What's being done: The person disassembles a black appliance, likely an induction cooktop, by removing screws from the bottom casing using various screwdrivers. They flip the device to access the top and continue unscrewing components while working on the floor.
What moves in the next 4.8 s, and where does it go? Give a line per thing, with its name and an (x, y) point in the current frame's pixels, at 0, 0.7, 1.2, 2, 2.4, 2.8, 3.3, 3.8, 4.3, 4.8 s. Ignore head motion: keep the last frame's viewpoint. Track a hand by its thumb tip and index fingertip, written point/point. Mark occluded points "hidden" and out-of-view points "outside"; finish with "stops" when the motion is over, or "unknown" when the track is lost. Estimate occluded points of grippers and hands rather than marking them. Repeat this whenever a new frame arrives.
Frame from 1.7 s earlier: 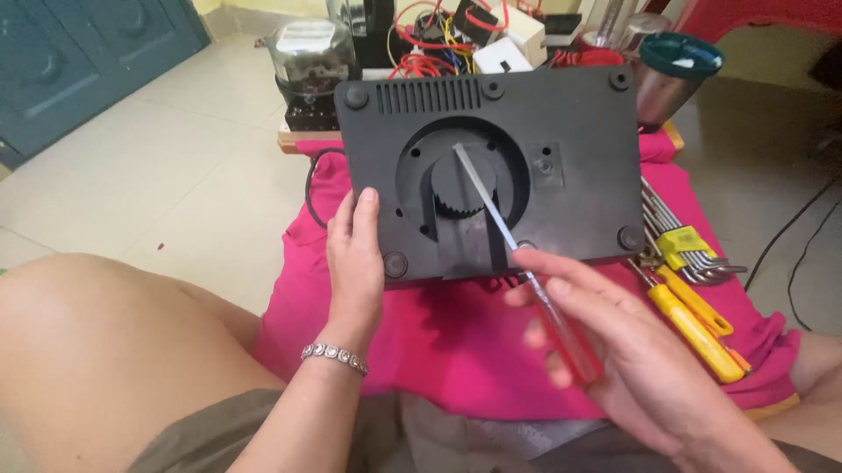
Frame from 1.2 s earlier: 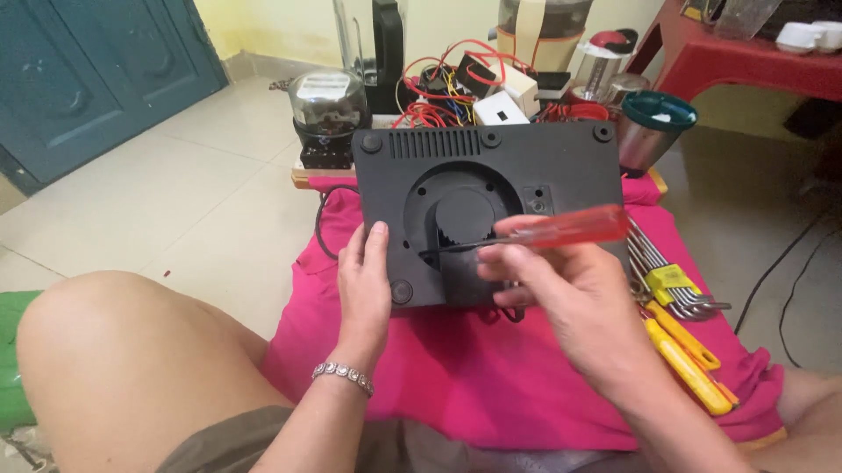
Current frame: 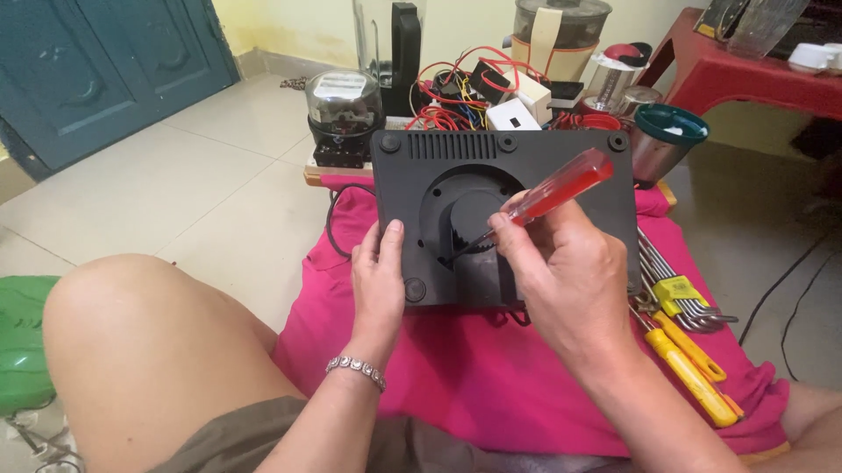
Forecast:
red-handled screwdriver: (516, 214) (478, 229) (468, 231) (471, 231) (476, 241) (495, 246) (481, 243) (491, 216) (604, 288) (446, 310)
right hand: (505, 225)/(509, 213) (469, 245)/(469, 230) (458, 248)/(473, 222) (462, 249)/(451, 200) (460, 252)/(464, 233) (477, 260)/(479, 235) (487, 263)/(475, 216) (478, 234)/(479, 205) (616, 226)/(603, 217) (427, 318)/(415, 283)

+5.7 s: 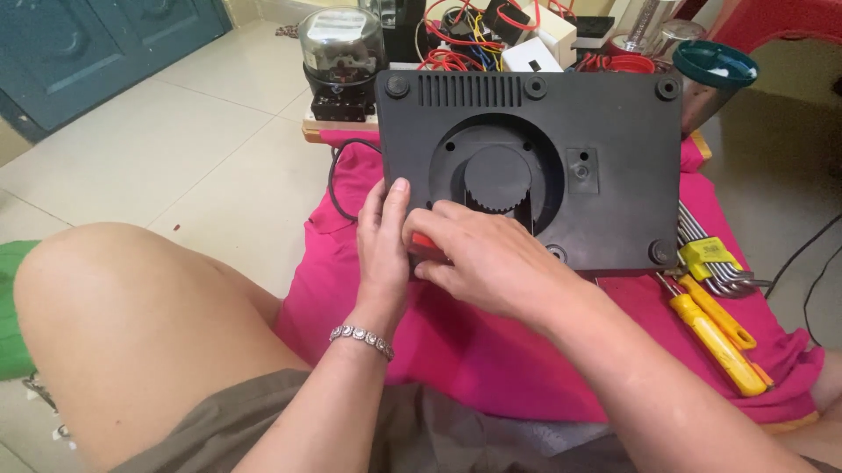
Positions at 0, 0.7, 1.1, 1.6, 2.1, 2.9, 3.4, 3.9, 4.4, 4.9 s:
red-handled screwdriver: (441, 247) (506, 336) (529, 300) (513, 290) stops
purple-handled screwdriver: (602, 301) (602, 301) (602, 301) (602, 301) (620, 303) (611, 231) (479, 250) (485, 256) (478, 271) (547, 319)
left hand: (412, 177)/(399, 171) (389, 184)/(396, 177) (396, 184)/(401, 177) (394, 180)/(385, 179) (402, 178)/(388, 178) (398, 180)/(395, 178) stops
right hand: (423, 267)/(424, 250) (451, 364)/(441, 353) (493, 342)/(468, 299) (606, 289)/(629, 295) (607, 270)/(622, 273) (612, 240)/(589, 198) (491, 260)/(458, 234) (497, 266)/(458, 235) (489, 282)/(450, 240) (463, 280)/(440, 246)

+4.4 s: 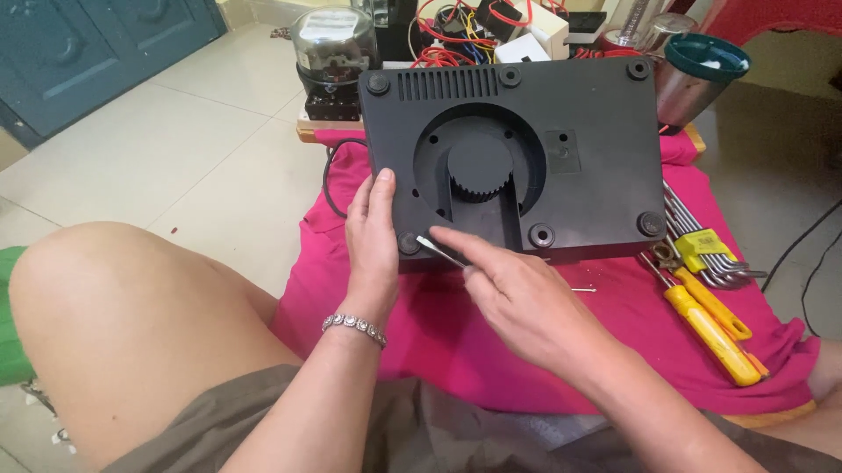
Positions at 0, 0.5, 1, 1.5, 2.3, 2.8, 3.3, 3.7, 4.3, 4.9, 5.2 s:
black appliance: (514, 162) (518, 160) (500, 154) (498, 156) (494, 153) (497, 153) (497, 152) (498, 153) (497, 152) (485, 152) (487, 152)
purple-handled screwdriver: (466, 267) (536, 314) (534, 335) (619, 334) (625, 310) stops
small orange tester screwdriver: (753, 363) (753, 363) (753, 363) (753, 363) (738, 340) (734, 334) (483, 294) (501, 340) (494, 347) (499, 348) (475, 290)
left hand: (383, 179)/(385, 175) (385, 178)/(388, 174) (393, 187)/(391, 185) (391, 185)/(391, 185) (390, 188)/(378, 193) (393, 190)/(386, 193) (396, 193)/(386, 192) (398, 195)/(387, 192) (401, 197)/(386, 194) stops
right hand: (480, 278)/(441, 236) (453, 276)/(431, 243) (464, 297)/(454, 244) (626, 222)/(630, 172) (696, 288)/(733, 300) (710, 275)/(719, 284) (477, 282)/(455, 247) (470, 292)/(461, 244) (465, 291)/(454, 240) (479, 262)/(477, 205) (473, 291)/(462, 244)

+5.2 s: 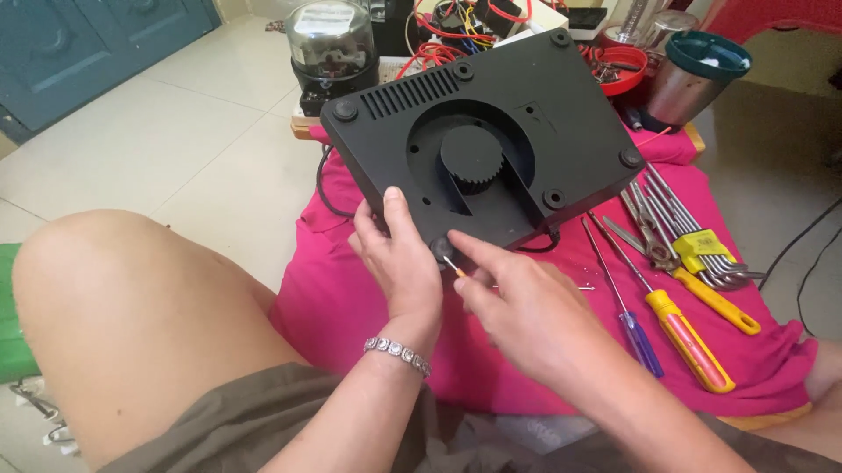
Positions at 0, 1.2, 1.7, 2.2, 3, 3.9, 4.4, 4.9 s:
black appliance: (483, 148) (499, 156) (495, 156) (504, 157) (548, 181) (510, 155) (506, 151) (517, 163)
small orange tester screwdriver: (471, 288) (457, 284) (521, 285) (504, 246) (697, 256) (657, 269) (659, 266) (655, 279)
left hand: (394, 198)/(379, 197) (406, 198)/(391, 192) (411, 195)/(389, 194) (421, 194)/(370, 163) (435, 199)/(413, 164) (379, 171)/(374, 155) (375, 179)/(374, 164) (389, 178)/(377, 159)
right hand: (469, 288)/(457, 241) (459, 291)/(455, 254) (504, 235)/(497, 207) (476, 244)/(470, 222) (681, 216)/(695, 209) (652, 202)/(640, 209) (651, 205)/(641, 191) (655, 211)/(636, 213)

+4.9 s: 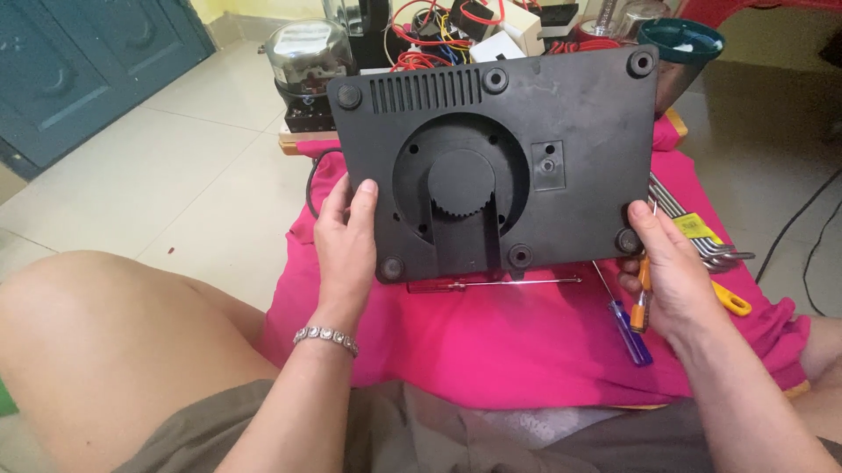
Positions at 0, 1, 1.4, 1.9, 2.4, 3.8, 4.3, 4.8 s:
black appliance: (497, 167) (508, 174) (509, 179) (506, 186) (512, 171) (493, 153) (494, 155) (503, 157)
red-handled screwdriver: (492, 284) (492, 284) (492, 284) (492, 284) (492, 284) (492, 284) (487, 293) (557, 302)
small orange tester screwdriver: (645, 273) (651, 286) (656, 289) (663, 296) (660, 283) (630, 260) (608, 281) (608, 281)
left hand: (369, 190)/(358, 172) (379, 189)/(368, 172) (381, 196)/(369, 176) (389, 197)/(383, 178) (388, 191)/(378, 159) (412, 228)/(379, 194) (429, 232)/(393, 210) (435, 227)/(397, 205)
right hand: (639, 205)/(621, 208) (646, 220)/(631, 228) (643, 226)/(631, 234) (626, 245)/(614, 222) (623, 242)/(617, 211) (615, 242)/(624, 221) (444, 296)/(450, 285) (556, 343)/(552, 324)

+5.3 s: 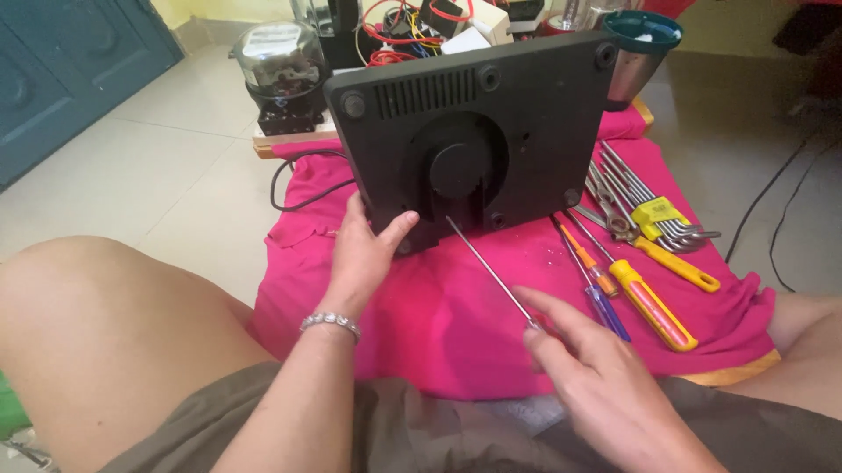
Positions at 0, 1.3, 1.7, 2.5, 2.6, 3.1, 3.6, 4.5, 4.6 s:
red-handled screwdriver: (521, 307) (439, 249) (437, 248) (429, 236) (430, 238) (432, 234) (432, 237) (440, 243) (436, 237)
right hand: (537, 341)/(520, 302) (450, 247)/(450, 232) (450, 245)/(442, 239) (448, 249)/(439, 235) (450, 248)/(434, 235) (461, 228)/(468, 230) (447, 255)/(436, 232) (443, 231)/(434, 234) (442, 236)/(437, 231)

